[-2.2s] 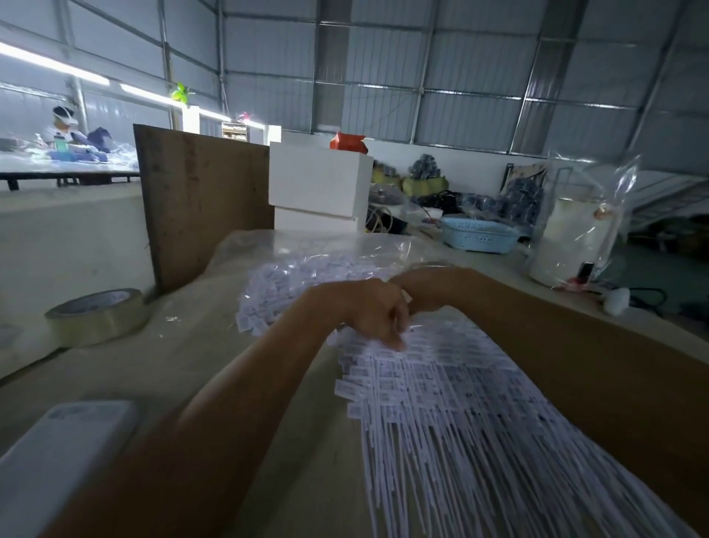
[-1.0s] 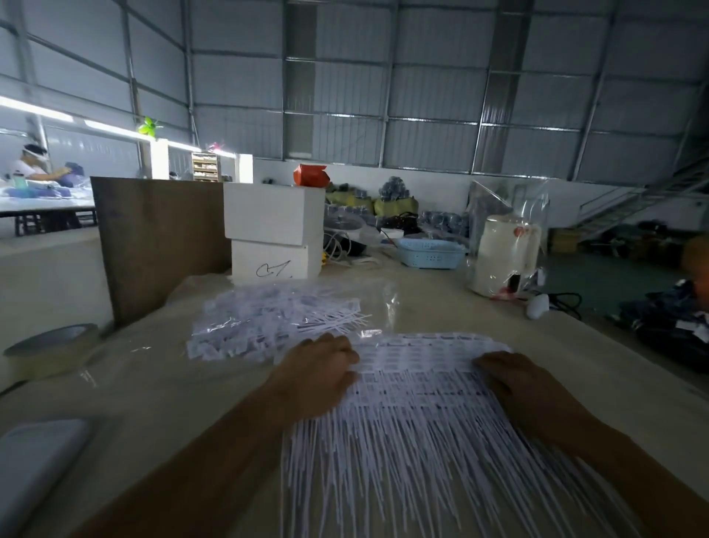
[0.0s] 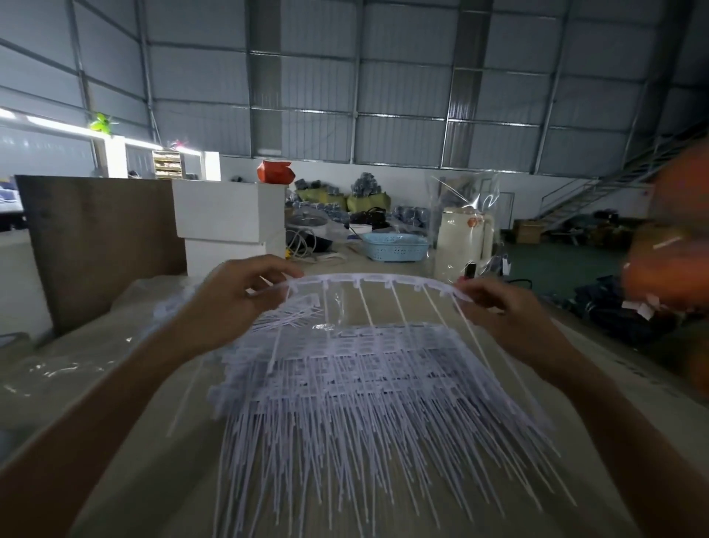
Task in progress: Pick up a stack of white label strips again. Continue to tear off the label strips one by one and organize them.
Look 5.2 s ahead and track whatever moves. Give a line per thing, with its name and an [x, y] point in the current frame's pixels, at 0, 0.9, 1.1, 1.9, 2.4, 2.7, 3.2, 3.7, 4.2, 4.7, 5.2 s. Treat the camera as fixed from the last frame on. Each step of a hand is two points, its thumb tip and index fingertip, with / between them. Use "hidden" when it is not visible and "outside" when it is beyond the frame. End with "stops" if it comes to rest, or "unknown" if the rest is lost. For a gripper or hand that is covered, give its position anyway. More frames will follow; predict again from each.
strip of joined white labels: [371, 280] [273, 404] [262, 417] [258, 428] [262, 426] [264, 421] [259, 419] [254, 428] [257, 428] stops
bunch of separate white labels: hidden hidden hidden hidden hidden hidden hidden hidden hidden [430, 373] [434, 417]
left hand: [288, 289]/[301, 276] [399, 387]/[402, 363] [385, 402]/[386, 390] [387, 397]/[388, 386] [398, 400]/[394, 379] [391, 398]/[392, 375] [372, 387]/[375, 385] [373, 379]/[378, 396] [387, 402]/[388, 394] [393, 404]/[399, 386] [394, 406]/[379, 389]
right hand: [455, 300]/[449, 295] [408, 380]/[397, 379] [403, 389]/[403, 411] [413, 379]/[399, 369] [408, 379]/[399, 399] [409, 372]/[407, 387] [405, 380]/[399, 386] [406, 382]/[401, 389] [414, 379]/[401, 377] [430, 367]/[405, 366] [403, 377]/[377, 389]

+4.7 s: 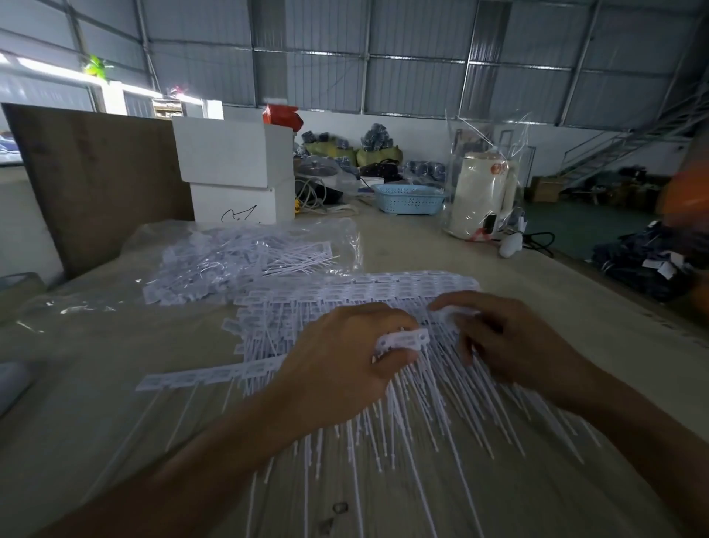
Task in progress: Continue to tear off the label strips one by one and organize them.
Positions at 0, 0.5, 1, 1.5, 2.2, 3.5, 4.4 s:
strip of joined white labels: [277, 365] [280, 364] [365, 340] [270, 315] [289, 342] [281, 350] [341, 333]
bunch of separate white labels: [456, 315] [461, 358] [480, 364] [491, 354] [480, 337] [459, 318] hidden
left hand: [418, 344]/[423, 328] [418, 347]/[404, 328] [379, 335]/[361, 326] [393, 319]/[388, 294] [394, 334]/[399, 330] [411, 325]/[402, 326] [397, 334]/[408, 294]
right hand: [456, 310]/[430, 308] [429, 318]/[400, 329] [424, 331]/[418, 344] [451, 303]/[442, 315] [436, 317]/[428, 329] [445, 307]/[441, 317] [441, 307]/[429, 319]

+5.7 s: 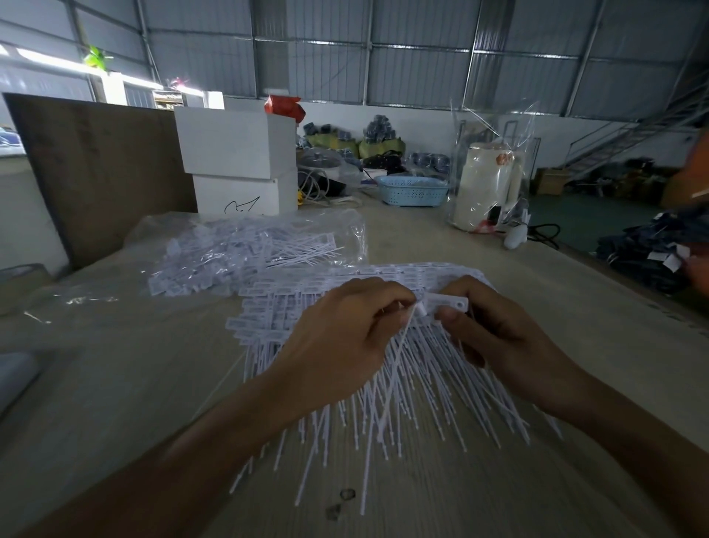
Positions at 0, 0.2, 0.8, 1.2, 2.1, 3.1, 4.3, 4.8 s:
strip of joined white labels: [354, 316] [350, 332] [334, 336] [339, 333] [347, 339] [353, 343] [346, 328] [382, 296]
bunch of separate white labels: hidden hidden hidden hidden [458, 283] [465, 284] [488, 289] [504, 321]
left hand: [402, 305]/[412, 299] [416, 321]/[419, 311] [433, 336]/[429, 309] [439, 335]/[418, 317] [418, 329]/[425, 309] [419, 330]/[435, 292] [423, 317]/[428, 301] [412, 301]/[427, 304]
right hand: [444, 305]/[437, 321] [450, 301]/[438, 310] [440, 310]/[413, 289] [430, 325]/[418, 336] [441, 312]/[440, 263] [439, 316]/[440, 261] [443, 295]/[460, 353] [448, 314]/[458, 357]

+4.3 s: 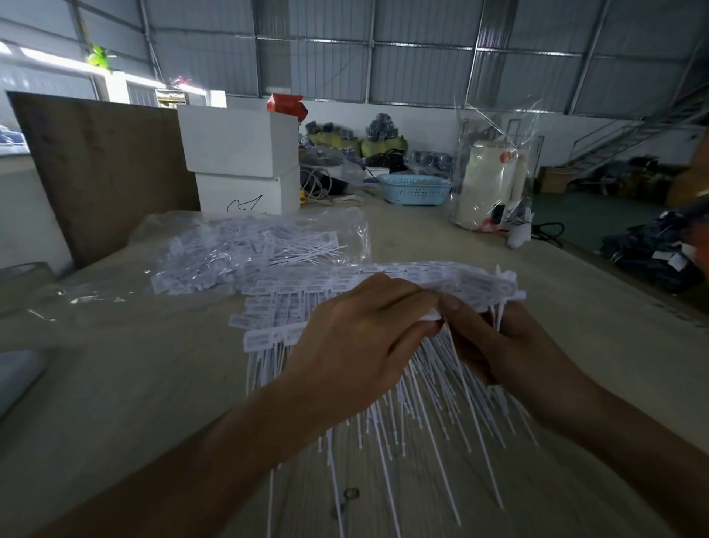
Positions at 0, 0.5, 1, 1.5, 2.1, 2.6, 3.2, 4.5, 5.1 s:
strip of joined white labels: [349, 327] [385, 295] [358, 334] [362, 330] [400, 316] [393, 327] [398, 327] [402, 336] [406, 330]
bunch of separate white labels: [493, 288] [509, 320] [497, 286] [524, 260] [503, 261] [486, 269] [491, 277] [450, 300] [476, 279]
left hand: [427, 317]/[432, 300] [416, 300]/[431, 303] [433, 322]/[435, 306] [430, 318]/[426, 290] [423, 322]/[430, 276] [427, 321]/[430, 297] [427, 317]/[444, 329] [447, 345]/[431, 317] [436, 331]/[437, 313]
right hand: [447, 294]/[464, 353] [453, 313]/[462, 356] [455, 292]/[469, 354] [477, 273]/[464, 312] [463, 288]/[467, 331] [451, 296]/[458, 341] [455, 303]/[468, 355] [428, 319]/[459, 364] [443, 307]/[456, 350]

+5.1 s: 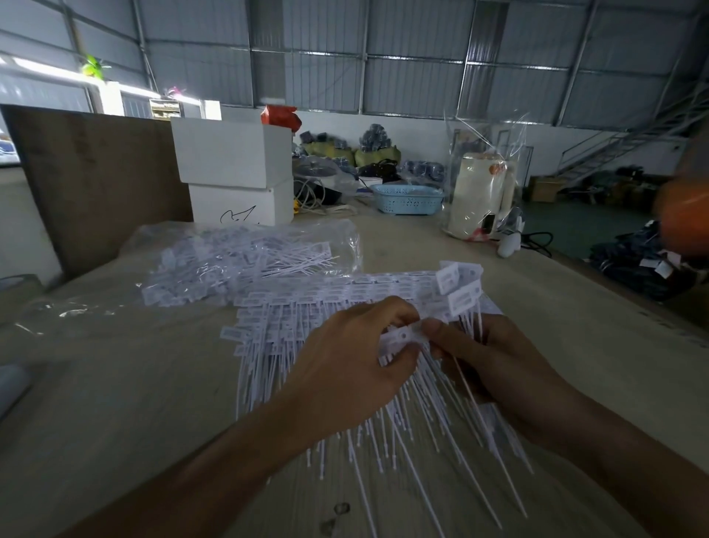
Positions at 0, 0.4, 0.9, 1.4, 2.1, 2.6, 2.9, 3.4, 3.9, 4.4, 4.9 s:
strip of joined white labels: [393, 342] [395, 337] [395, 327] [387, 339] [391, 334] [394, 335] [394, 336] [394, 340] [392, 337] [393, 343] [400, 334]
bunch of separate white labels: [461, 292] [469, 284] [474, 282] [460, 302] [456, 293] [458, 289] [453, 289] [455, 286] [458, 296] [465, 279] [452, 282]
left hand: [423, 343]/[424, 324] [423, 332]/[424, 309] [405, 330]/[417, 305] [406, 336]/[418, 325] [409, 329]/[422, 320] [415, 336]/[429, 322] [417, 337]/[426, 321] [418, 341]/[434, 328] [404, 334]/[420, 334] [419, 338]/[434, 318] [421, 337]/[430, 310]
right hand: [429, 319]/[442, 361] [435, 312]/[446, 349] [440, 309]/[455, 355] [433, 321]/[437, 361] [434, 316]/[443, 360] [445, 307]/[458, 354] [438, 308]/[452, 364] [448, 306]/[452, 351] [443, 304]/[461, 345] [459, 300]/[456, 337] [428, 315]/[462, 349]

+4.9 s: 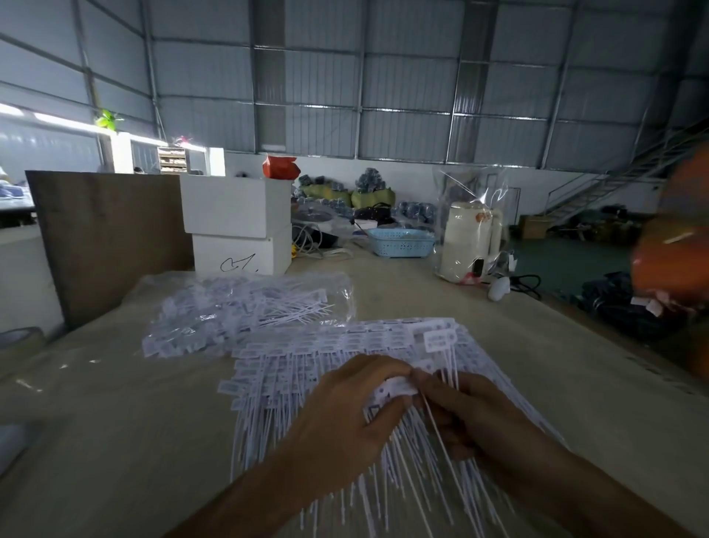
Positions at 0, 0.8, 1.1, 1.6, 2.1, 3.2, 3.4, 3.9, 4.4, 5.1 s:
strip of joined white labels: [390, 392] [401, 381] [405, 389] [402, 385] [396, 389] [393, 396] [394, 391] [402, 375] [403, 380] [395, 379]
bunch of separate white labels: [436, 342] [441, 343] [440, 345] [438, 343] [441, 344] [450, 333] [431, 341] [445, 332] [446, 331] [439, 340]
left hand: [411, 393]/[418, 368] [390, 389]/[399, 366] [404, 396]/[406, 369] [401, 384]/[412, 369] [398, 382]/[413, 381] [420, 405]/[422, 380] [425, 398]/[415, 364] [389, 380]/[401, 352] [395, 379]/[404, 374] [380, 356]/[401, 373]
right hand: [415, 374]/[449, 406] [418, 367]/[434, 413] [417, 374]/[447, 408] [425, 367]/[457, 408] [427, 367]/[446, 420] [442, 349]/[453, 395] [420, 364]/[425, 399] [426, 362]/[436, 403] [426, 366]/[440, 407] [423, 371]/[442, 417]

